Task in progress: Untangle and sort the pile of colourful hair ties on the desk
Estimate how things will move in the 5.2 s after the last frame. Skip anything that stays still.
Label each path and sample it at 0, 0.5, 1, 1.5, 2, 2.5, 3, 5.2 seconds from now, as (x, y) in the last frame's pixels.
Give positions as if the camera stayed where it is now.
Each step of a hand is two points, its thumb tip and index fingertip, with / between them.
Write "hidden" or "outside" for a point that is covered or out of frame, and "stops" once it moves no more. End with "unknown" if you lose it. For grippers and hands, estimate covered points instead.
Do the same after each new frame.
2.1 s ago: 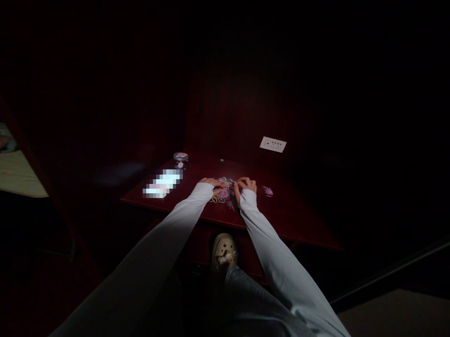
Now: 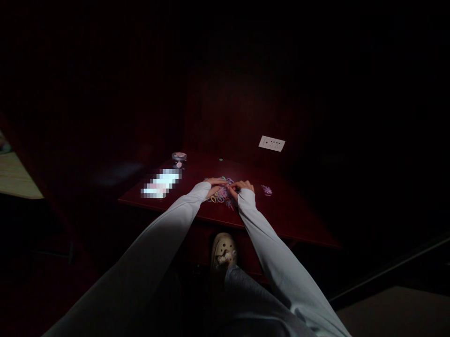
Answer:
right hand: (228, 184)/(228, 189) (228, 184)/(228, 187) (226, 184)/(225, 187) (227, 184)/(227, 188) (228, 184)/(228, 188) (235, 179)/(235, 186) (260, 179)/(258, 187) (252, 181)/(251, 191)

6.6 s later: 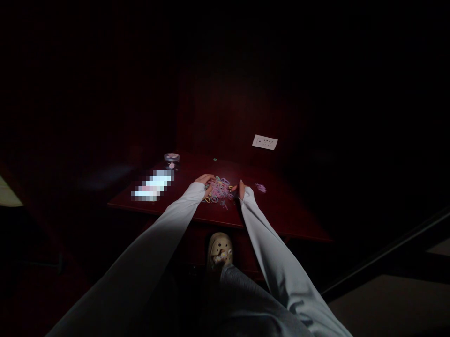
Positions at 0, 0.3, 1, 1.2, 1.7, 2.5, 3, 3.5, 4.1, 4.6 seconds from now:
right hand: (238, 176)/(230, 190) (224, 186)/(220, 195) unknown

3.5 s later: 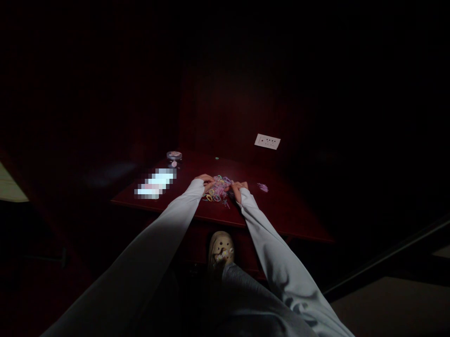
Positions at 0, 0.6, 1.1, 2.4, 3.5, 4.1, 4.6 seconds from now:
right hand: (231, 182)/(223, 190) (219, 189)/(220, 188) (227, 184)/(226, 187) (256, 184)/(253, 189) (225, 189)/(222, 186) stops

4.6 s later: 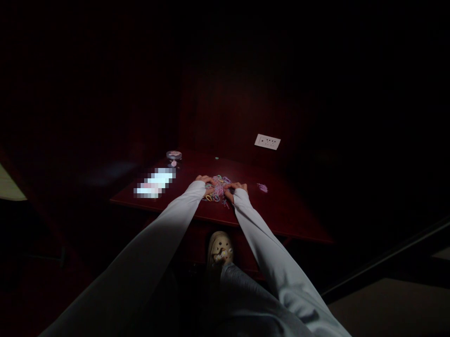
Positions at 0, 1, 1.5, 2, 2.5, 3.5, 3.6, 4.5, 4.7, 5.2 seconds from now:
right hand: (224, 190)/(222, 189) (224, 189)/(222, 190) (223, 188)/(220, 183) (222, 188)/(221, 187) (224, 187)/(222, 187) (267, 188)/(267, 187) (269, 188)/(269, 186) (237, 186)/(230, 187) (227, 185)/(219, 190) (228, 188)/(220, 187)

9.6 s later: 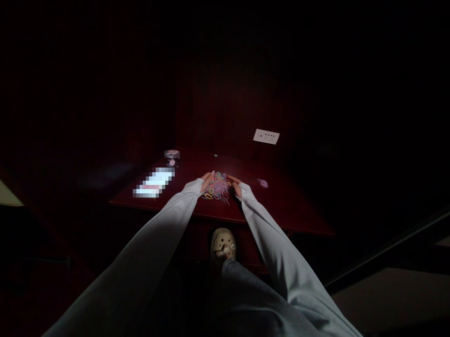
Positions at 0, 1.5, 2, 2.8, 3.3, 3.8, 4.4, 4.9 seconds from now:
right hand: (231, 182)/(224, 176) (227, 185)/(224, 183) (228, 180)/(228, 180) (234, 181)/(229, 184) (229, 182)/(225, 181) (224, 186)/(225, 185) stops

